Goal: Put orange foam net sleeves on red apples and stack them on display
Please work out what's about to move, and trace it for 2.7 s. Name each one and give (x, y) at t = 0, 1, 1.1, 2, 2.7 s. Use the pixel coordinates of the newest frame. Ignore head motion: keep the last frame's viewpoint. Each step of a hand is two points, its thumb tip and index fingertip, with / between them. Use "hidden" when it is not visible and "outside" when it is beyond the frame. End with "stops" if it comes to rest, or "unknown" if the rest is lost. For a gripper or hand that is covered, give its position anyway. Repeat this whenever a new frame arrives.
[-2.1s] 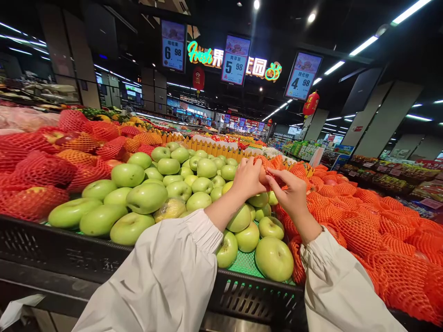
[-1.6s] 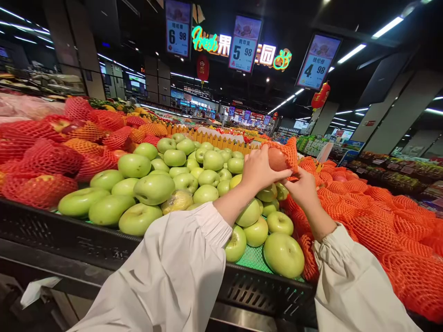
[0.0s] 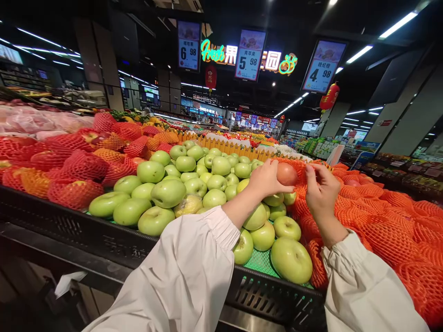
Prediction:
red apple: (286, 174) (286, 174) (284, 170) (291, 173) (299, 178)
left hand: (294, 190)/(280, 169) (289, 186)/(287, 168) (286, 181)/(286, 164) (289, 190)/(288, 174) (281, 173)/(292, 174)
right hand: (307, 167)/(301, 170) (310, 166)/(310, 163) (313, 162)/(307, 166) (280, 185)/(296, 160) (313, 168)/(312, 168)

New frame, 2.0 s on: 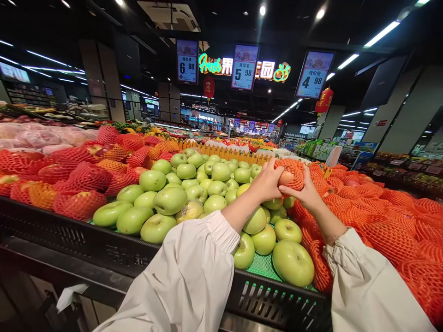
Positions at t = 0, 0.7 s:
red apple: (288, 176) (296, 180)
left hand: (287, 193)/(286, 177) (278, 177)/(288, 177)
right hand: (278, 188)/(292, 163) (309, 170)/(308, 171)

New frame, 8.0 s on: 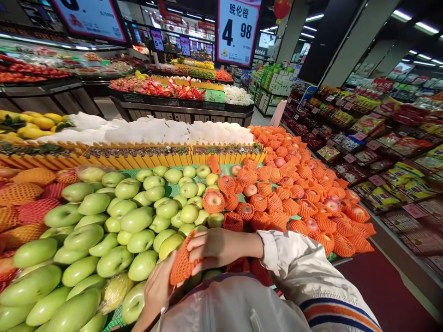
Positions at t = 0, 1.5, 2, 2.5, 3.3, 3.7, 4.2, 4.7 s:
orange foam net sleeve: (184, 260) (151, 269) (163, 258) (164, 274) (200, 256) (214, 242) (216, 242) (224, 250)
red apple: hidden hidden hidden (248, 190) (210, 278) (223, 257) (221, 264) (209, 264)
left hand: (179, 272)/(173, 256) (144, 286)/(146, 266) (163, 273)/(155, 261) (157, 292)/(148, 272) (199, 266)/(200, 244) (199, 258)/(202, 254) (203, 257)/(205, 241) (197, 261)/(210, 252)
right hand: (189, 277)/(194, 268) (223, 176)/(221, 163) (251, 184)/(252, 179) (246, 195)/(252, 187) (217, 288)/(206, 267) (218, 275)/(222, 243) (219, 283)/(220, 248) (212, 275)/(216, 243)

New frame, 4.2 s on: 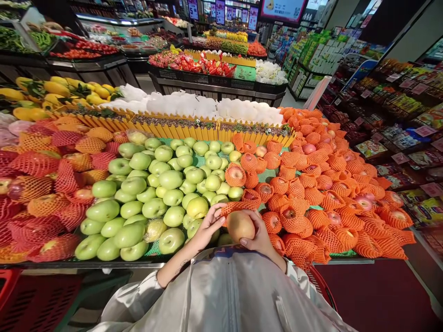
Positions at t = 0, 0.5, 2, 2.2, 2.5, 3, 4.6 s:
orange foam net sleeve: (237, 208) (242, 218) (232, 236) (233, 234) (218, 217) (223, 223) (233, 203)
red apple: (240, 227) (229, 226) (231, 236) (232, 234) (217, 217) (220, 223) (239, 202)
left hand: (225, 217)/(227, 206) (218, 220)/(229, 218) unknown
right hand: (237, 241)/(239, 214) (231, 234)/(236, 211) (227, 215)/(230, 215) (226, 211)/(232, 213) (241, 215)/(235, 210) (232, 215)/(233, 207) (232, 208)/(240, 189)

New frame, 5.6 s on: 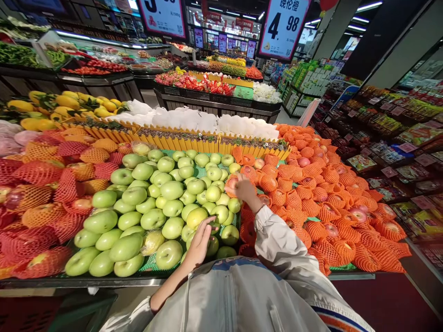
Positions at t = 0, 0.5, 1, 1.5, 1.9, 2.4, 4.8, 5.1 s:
red apple in orange net: (234, 185) (266, 188) (265, 212) (263, 212) (267, 216) stops
red apple in orange net: hidden hidden hidden (298, 236) (290, 226) (295, 231) hidden hidden
red apple in orange net: hidden hidden hidden hidden hidden (260, 166) (247, 160) (247, 155)
left hand: (209, 225)/(216, 219) (202, 224)/(208, 218) (207, 224)/(213, 218) (207, 225)/(214, 219) (202, 226)/(208, 220) (205, 226)/(212, 220) (183, 214)/(191, 213) (182, 213)/(190, 212)
right hand: (229, 188)/(236, 172) (260, 196)/(272, 171) (259, 224)/(264, 202) (259, 224)/(262, 204) (283, 227)/(289, 213) (289, 236)/(299, 224) (245, 167)/(245, 155) (244, 163)/(249, 151)

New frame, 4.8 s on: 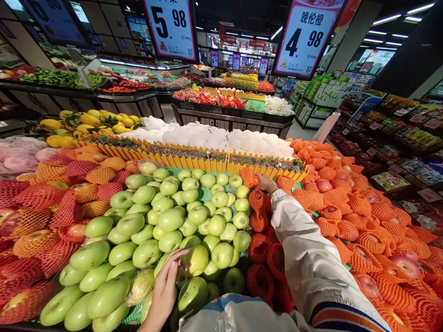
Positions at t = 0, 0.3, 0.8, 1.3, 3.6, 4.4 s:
red apple in orange net: (257, 181) (257, 175) (255, 175) (222, 218) (201, 232) (198, 234)
left hand: (177, 259)/(188, 252) (176, 258)/(187, 251) (200, 249)/(204, 240) (227, 227)/(221, 220) (205, 242)/(205, 237) (201, 243)/(201, 244)
right hand: (254, 188)/(255, 175) (254, 184)/(260, 170) (249, 177)/(260, 166) (268, 189)/(271, 175) (300, 193)/(300, 188) (279, 187)/(281, 183)

